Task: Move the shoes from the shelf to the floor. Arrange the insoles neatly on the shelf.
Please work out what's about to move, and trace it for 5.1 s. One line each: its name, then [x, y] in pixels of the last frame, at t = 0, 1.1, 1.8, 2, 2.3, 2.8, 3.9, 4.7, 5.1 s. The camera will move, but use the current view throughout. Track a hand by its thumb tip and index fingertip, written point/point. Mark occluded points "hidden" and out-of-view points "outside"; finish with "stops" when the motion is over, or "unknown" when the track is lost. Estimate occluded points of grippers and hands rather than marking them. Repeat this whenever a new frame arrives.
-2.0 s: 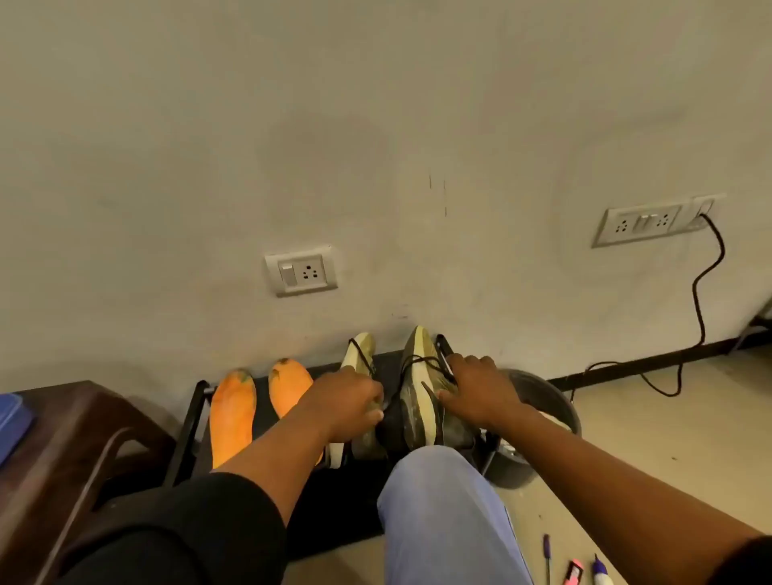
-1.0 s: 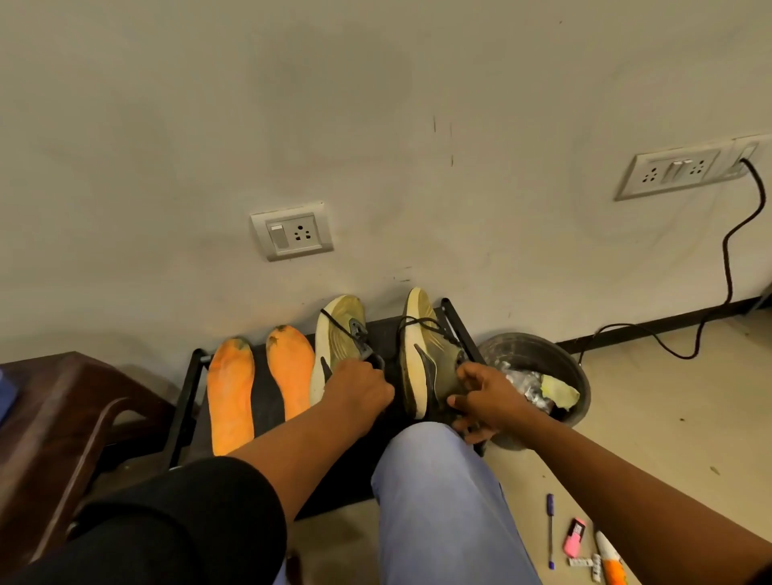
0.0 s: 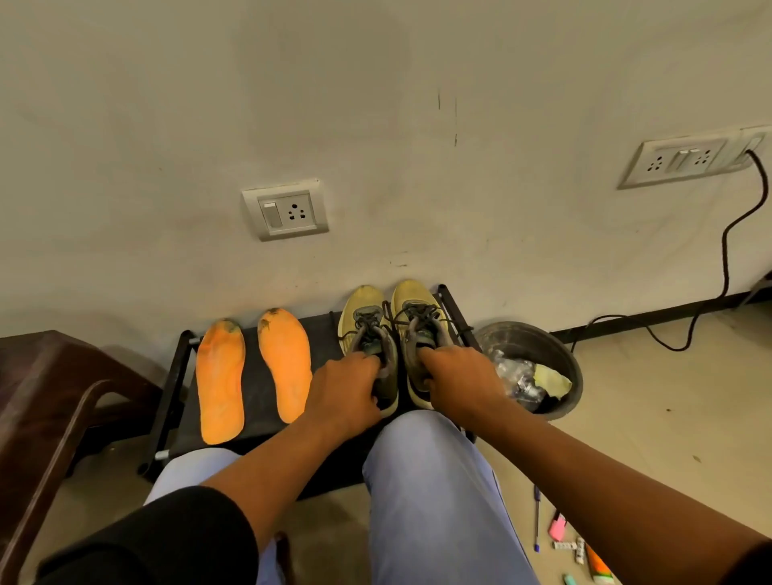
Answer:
olive green sneaker: [368, 341] [439, 329] [759, 421] outside outside outside outside outside hidden
olive green sneaker: [422, 335] [509, 334] outside outside outside outside outside outside outside
left hand: [378, 396]/[374, 380] [442, 379]/[432, 371] [654, 461]/[652, 446] [700, 517]/[695, 501] outside outside outside [575, 410]/[568, 399] [421, 348]/[412, 339]
right hand: [429, 377]/[425, 372] [480, 379]/[482, 375] [715, 485]/[708, 466] [747, 548]/[738, 528] outside outside outside [629, 416]/[635, 419] [451, 339]/[460, 335]

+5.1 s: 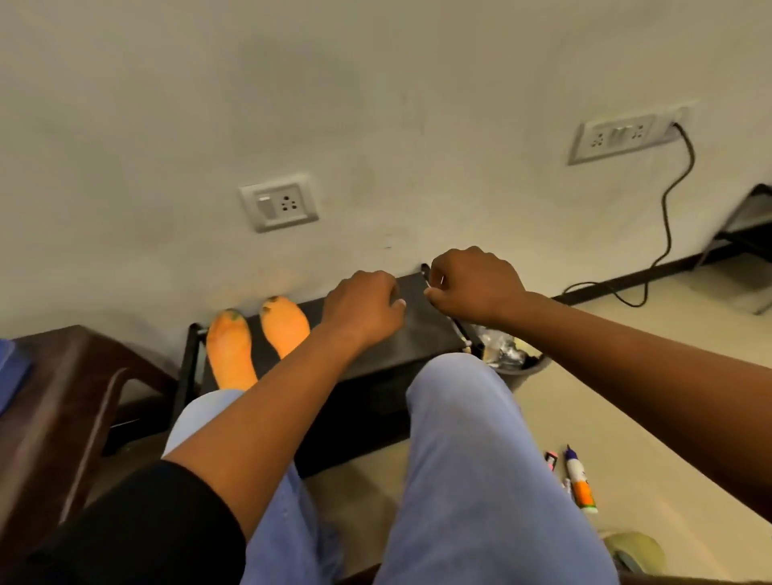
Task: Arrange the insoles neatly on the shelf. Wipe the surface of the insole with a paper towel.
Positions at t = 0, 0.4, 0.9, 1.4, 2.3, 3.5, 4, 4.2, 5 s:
orange insole: [230, 352] [230, 352] [230, 352] [235, 367] [264, 360] [305, 347] [294, 347] stops
orange insole: [287, 330] [287, 330] [287, 330] [286, 343] [310, 340] [344, 333] stops
left hand: [403, 301]/[396, 297] [294, 317]/[287, 316] [265, 325]/[256, 326] [255, 350]/[220, 338] [280, 341]/[241, 316] [318, 324]/[282, 308] [218, 319]/[207, 324] [113, 347]/[102, 352] outside
right hand: [427, 290]/[434, 287] [312, 324]/[325, 318] [288, 320]/[303, 316] [269, 339]/[287, 310] [289, 333]/[304, 301] [321, 320]/[341, 291] [242, 317]/[253, 303] [159, 335]/[165, 316] outside

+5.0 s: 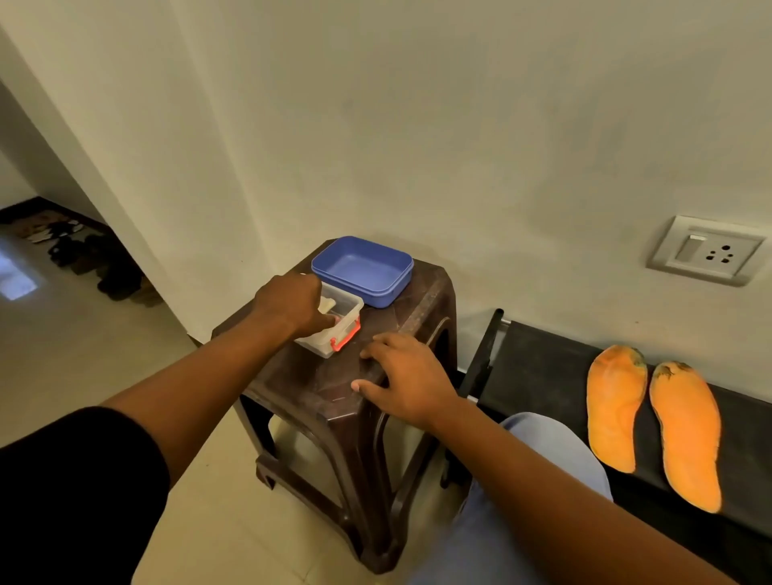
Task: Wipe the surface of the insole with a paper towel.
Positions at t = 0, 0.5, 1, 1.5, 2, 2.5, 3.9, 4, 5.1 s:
orange insole: [614, 408] [614, 408] [614, 408] [614, 408] [614, 408] [614, 408] [612, 405] [604, 407] [589, 407]
pale yellow paper towel: [323, 304] [319, 273] [473, 270] [642, 342] [649, 348] [631, 358] [643, 374] [640, 375] [589, 392]
left hand: [336, 315]/[312, 301] [317, 267]/[304, 274] [456, 262]/[460, 255] [626, 330]/[631, 320] [633, 360]/[633, 352] [620, 335]/[621, 349] [638, 416]/[593, 365] [629, 422]/[595, 368] [596, 423]/[604, 364]
right hand: [351, 379]/[361, 350] [353, 381]/[363, 350] [511, 294]/[501, 279] [650, 346]/[643, 347] [656, 351]/[654, 344] [649, 363]/[636, 352] [649, 365]/[650, 365] [645, 368]/[644, 363] [599, 399]/[592, 392]

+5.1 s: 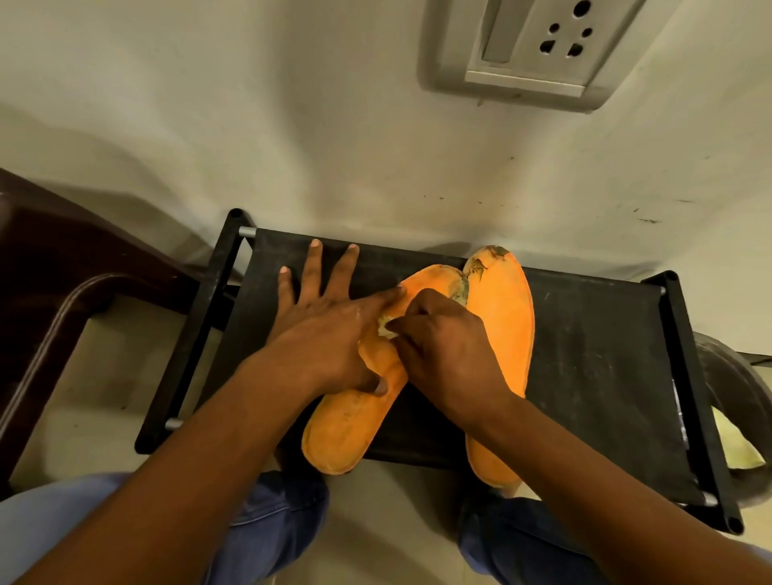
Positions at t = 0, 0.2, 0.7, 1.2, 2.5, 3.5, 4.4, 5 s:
pale yellow paper towel: [387, 328] [408, 303] [388, 323] [393, 316] [420, 279] [436, 303] [453, 299] [418, 314]
right hand: [399, 340]/[390, 329] [416, 308]/[409, 298] [398, 323]/[388, 314] [399, 315]/[392, 305] [425, 277]/[421, 270] [442, 302]/[439, 298] [458, 296]/[458, 297] [423, 309]/[419, 303]

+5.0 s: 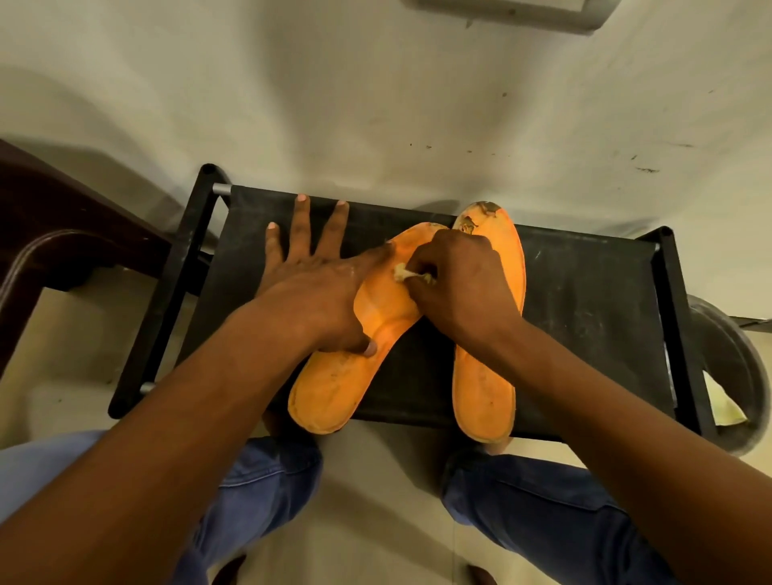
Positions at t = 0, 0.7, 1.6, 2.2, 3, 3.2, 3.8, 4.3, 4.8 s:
pale yellow paper towel: [405, 274] [409, 263] [413, 244] [437, 224] [384, 267] [424, 229] [398, 252] [399, 258] [393, 277]
left hand: [378, 346]/[394, 234] [379, 347]/[392, 234] [379, 347]/[393, 233] [380, 348]/[392, 231] [380, 346]/[381, 234] [378, 345]/[383, 230] [377, 343]/[383, 233] [377, 342]/[384, 232] [348, 316]/[384, 225]
right hand: [410, 268]/[406, 263] [415, 258]/[412, 254] [418, 239]/[415, 233] [451, 226]/[439, 219] [396, 263]/[382, 256] [439, 225]/[426, 216] [407, 246]/[398, 238] [404, 252]/[398, 242] [399, 271]/[388, 262]

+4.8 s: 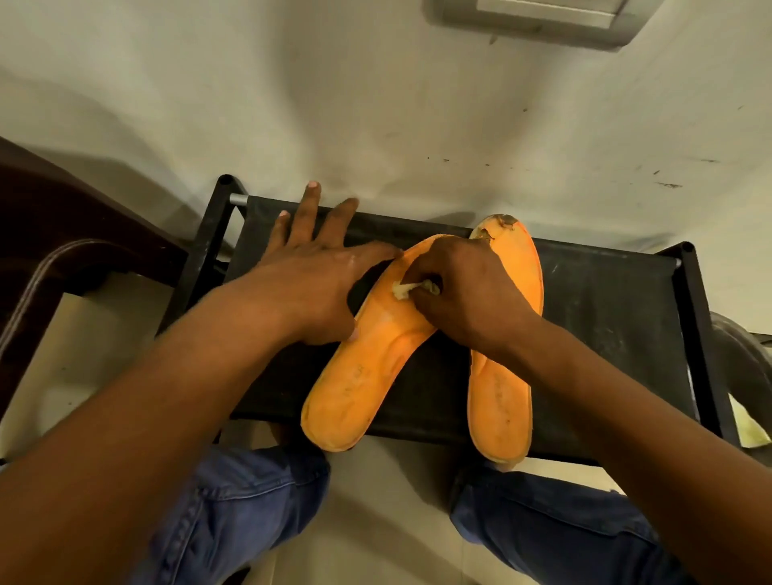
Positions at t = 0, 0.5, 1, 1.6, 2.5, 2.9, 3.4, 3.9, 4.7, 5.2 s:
pale yellow paper towel: [408, 289] [400, 296] [409, 281] [398, 305] [409, 323] [381, 356] [385, 348] [398, 333] [370, 352] [361, 347]
left hand: [362, 328]/[400, 237] [361, 328]/[407, 248] [353, 320]/[404, 243] [354, 325]/[406, 243] [365, 281]/[426, 255] [371, 287]/[429, 253] [365, 290]/[431, 259] [347, 357]/[412, 268] [332, 373]/[394, 250] [332, 377]/[394, 252]
right hand: [414, 283]/[402, 274] [408, 293]/[396, 285] [410, 280]/[407, 274] [398, 304]/[397, 300] [417, 323]/[404, 311] [399, 357]/[387, 352] [399, 347]/[390, 343] [404, 332]/[402, 331] [378, 354]/[374, 346] [369, 352]/[362, 341]

